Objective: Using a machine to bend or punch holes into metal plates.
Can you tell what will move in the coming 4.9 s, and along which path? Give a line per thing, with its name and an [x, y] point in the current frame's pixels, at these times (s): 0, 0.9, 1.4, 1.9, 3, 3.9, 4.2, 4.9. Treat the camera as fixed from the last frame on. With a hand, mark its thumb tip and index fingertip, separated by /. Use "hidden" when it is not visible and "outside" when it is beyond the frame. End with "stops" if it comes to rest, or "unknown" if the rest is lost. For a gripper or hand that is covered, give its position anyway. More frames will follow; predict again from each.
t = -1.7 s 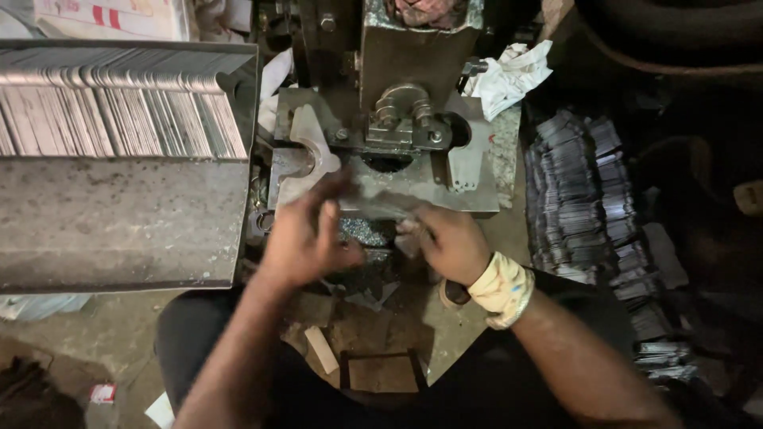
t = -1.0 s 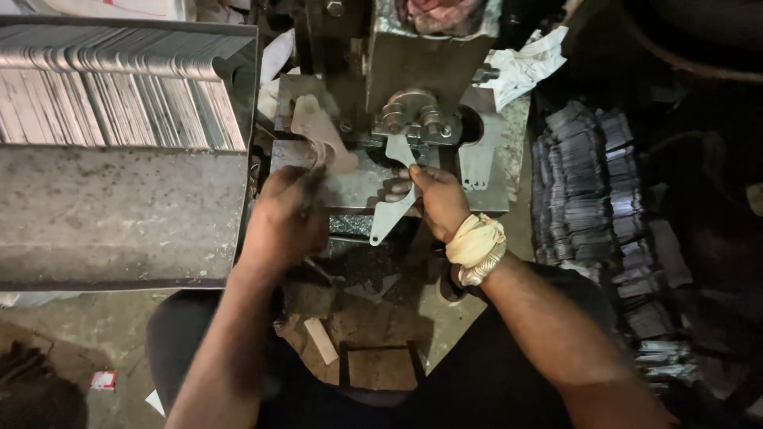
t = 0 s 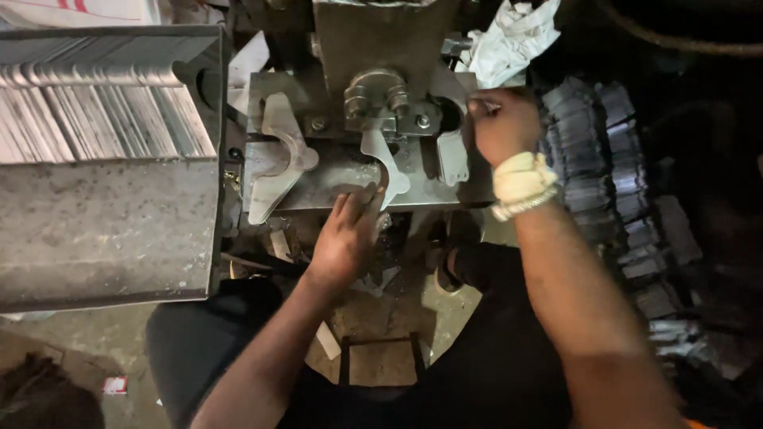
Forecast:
flat V-shaped metal plate: [392, 180] [354, 227] [389, 181] [391, 188] [469, 123] [469, 123] [469, 123] hidden
flat V-shaped metal plate: [299, 157] [299, 157] [294, 148] [368, 187] [388, 187] [392, 183] [390, 186] [487, 167]
flat V-shaped metal plate: hidden hidden hidden [293, 163] [293, 163] [291, 156] [288, 154] [386, 187]
left hand: [371, 224]/[381, 188] [328, 230]/[326, 186] [277, 191]/[277, 166] [344, 236]/[351, 209] [378, 226]/[379, 196] [278, 196]/[276, 168] [278, 202]/[272, 169] [375, 227]/[377, 200]
right hand: [471, 103]/[475, 96] [390, 240]/[378, 220] [389, 159]/[379, 169] [397, 165]/[388, 168] [444, 177]/[449, 164] [393, 161]/[385, 169] [389, 163]/[380, 170] [495, 160]/[498, 155]

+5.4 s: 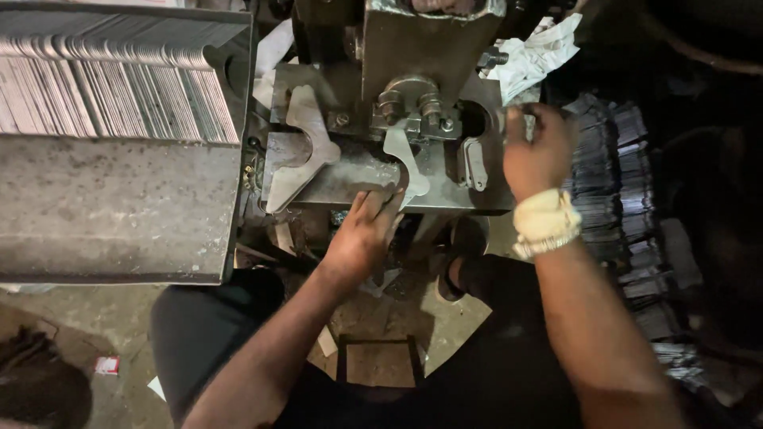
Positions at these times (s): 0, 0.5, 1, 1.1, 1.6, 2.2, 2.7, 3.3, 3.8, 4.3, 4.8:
flat V-shaped metal plate: [412, 180] [408, 184] [400, 207] [410, 208] [408, 190] [409, 192] [508, 155] [499, 139] stops
flat V-shaped metal plate: [320, 149] [320, 149] [320, 149] [320, 149] [317, 141] [393, 184] [412, 185] [416, 187] [381, 222] [407, 188] [408, 188]
flat V-shaped metal plate: hidden hidden hidden hidden hidden [319, 154] [319, 154] [319, 154] [319, 154] [319, 154] [387, 182]
left hand: [385, 231]/[398, 197] [398, 230]/[400, 206] [301, 191]/[298, 156] [293, 194]/[299, 158] [304, 180]/[304, 153] [369, 238]/[375, 219] [395, 227]/[403, 196] [403, 228]/[408, 199] [361, 236]/[357, 190] [297, 190]/[298, 163] [352, 229]/[360, 200]
right hand: [509, 114]/[526, 111] [412, 222]/[399, 182] [402, 203]/[394, 213] [412, 192]/[401, 204] [409, 165]/[399, 177] [418, 175]/[415, 178] [524, 133]/[529, 131] [467, 191]/[473, 179] [413, 241]/[405, 219] [406, 168]/[393, 178] [418, 168]/[411, 171]

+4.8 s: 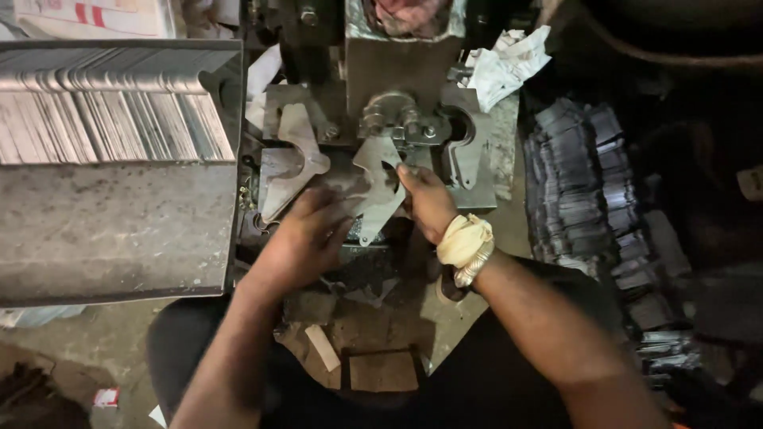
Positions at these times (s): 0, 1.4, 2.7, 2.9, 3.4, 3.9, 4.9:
flat V-shaped metal plate: [397, 191] [478, 140] [478, 140] [478, 140] hidden hidden hidden
flat V-shaped metal plate: [377, 181] [394, 186] [400, 194] [425, 214] [491, 150] [484, 145] [484, 145]
flat V-shaped metal plate: [310, 160] [310, 160] [310, 160] [309, 166] [313, 160] [402, 185] [382, 191]
left hand: [347, 226]/[353, 198] [384, 234]/[388, 207] [292, 197]/[292, 175] [292, 188]/[292, 180] [297, 196]/[300, 176] [385, 227]/[394, 197] [370, 248]/[376, 224]
right hand: [405, 171]/[399, 175] [404, 228]/[389, 194] [408, 186]/[403, 187] [433, 207]/[423, 208] [504, 127]/[500, 125] [505, 141]/[513, 133] [402, 221]/[390, 199]

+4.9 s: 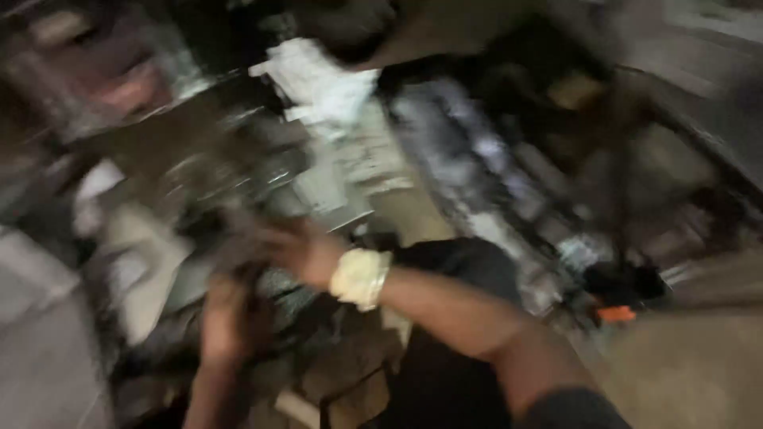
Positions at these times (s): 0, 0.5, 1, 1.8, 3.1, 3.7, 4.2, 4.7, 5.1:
flat V-shaped metal plate: [244, 244] [274, 243] [265, 241] [336, 152] [305, 162] stops
flat V-shaped metal plate: [161, 256] [161, 256] [148, 256] [265, 236] [275, 277] [273, 238] [274, 235] [325, 207] [352, 162]
flat V-shaped metal plate: hidden hidden hidden [153, 257] [153, 257] [153, 257] [152, 257] [181, 262] [264, 243]
left hand: [262, 302]/[255, 277] [161, 301]/[136, 276] [163, 309]/[143, 275] [266, 285]/[259, 262] [168, 299]/[152, 272] [156, 298]/[144, 276] [152, 304]/[139, 280] [185, 311]/[181, 275] [260, 296]/[259, 257]
right hand: [282, 261]/[258, 247] [268, 224]/[262, 237] [253, 219]/[247, 232] [332, 130]/[334, 128] [277, 268]/[275, 265] [267, 220]/[265, 229] [271, 217]/[274, 225] [325, 201]/[322, 197] [357, 150]/[357, 155]

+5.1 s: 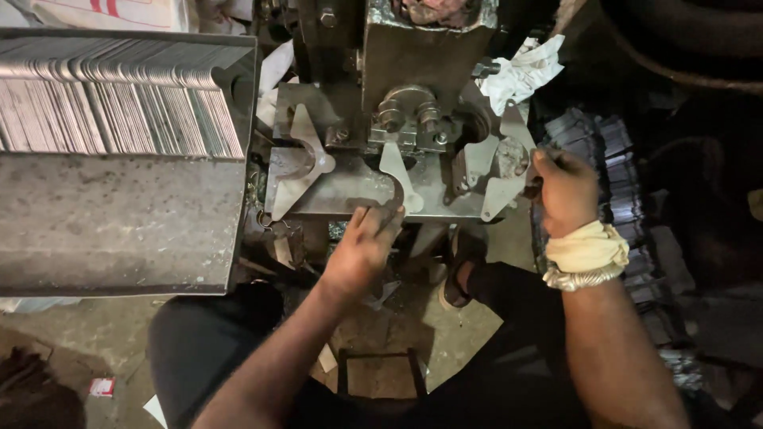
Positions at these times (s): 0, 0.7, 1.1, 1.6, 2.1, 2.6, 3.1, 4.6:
flat V-shaped metal plate: [523, 162] [495, 145] [495, 145] [495, 145] [495, 145] hidden hidden hidden
flat V-shaped metal plate: [408, 198] [411, 193] [405, 204] [410, 199] [408, 197] [501, 187] [489, 139] [499, 144]
flat V-shaped metal plate: [317, 161] [317, 161] [317, 161] [317, 161] [341, 173] [408, 193] [411, 192] [409, 199]
left hand: [381, 243]/[399, 208] [397, 232]/[406, 202] [397, 250]/[402, 219] [299, 209]/[303, 170] [323, 215]/[329, 188] [388, 235]/[396, 201] [380, 237]/[398, 203] [290, 183]/[285, 167]
right hand: [537, 153]/[533, 158] [510, 132]/[516, 125] [415, 239]/[404, 212] [412, 182]/[399, 190] [409, 175]/[397, 183] [512, 183]/[511, 178] [498, 120]/[507, 118] [409, 175]/[398, 185]

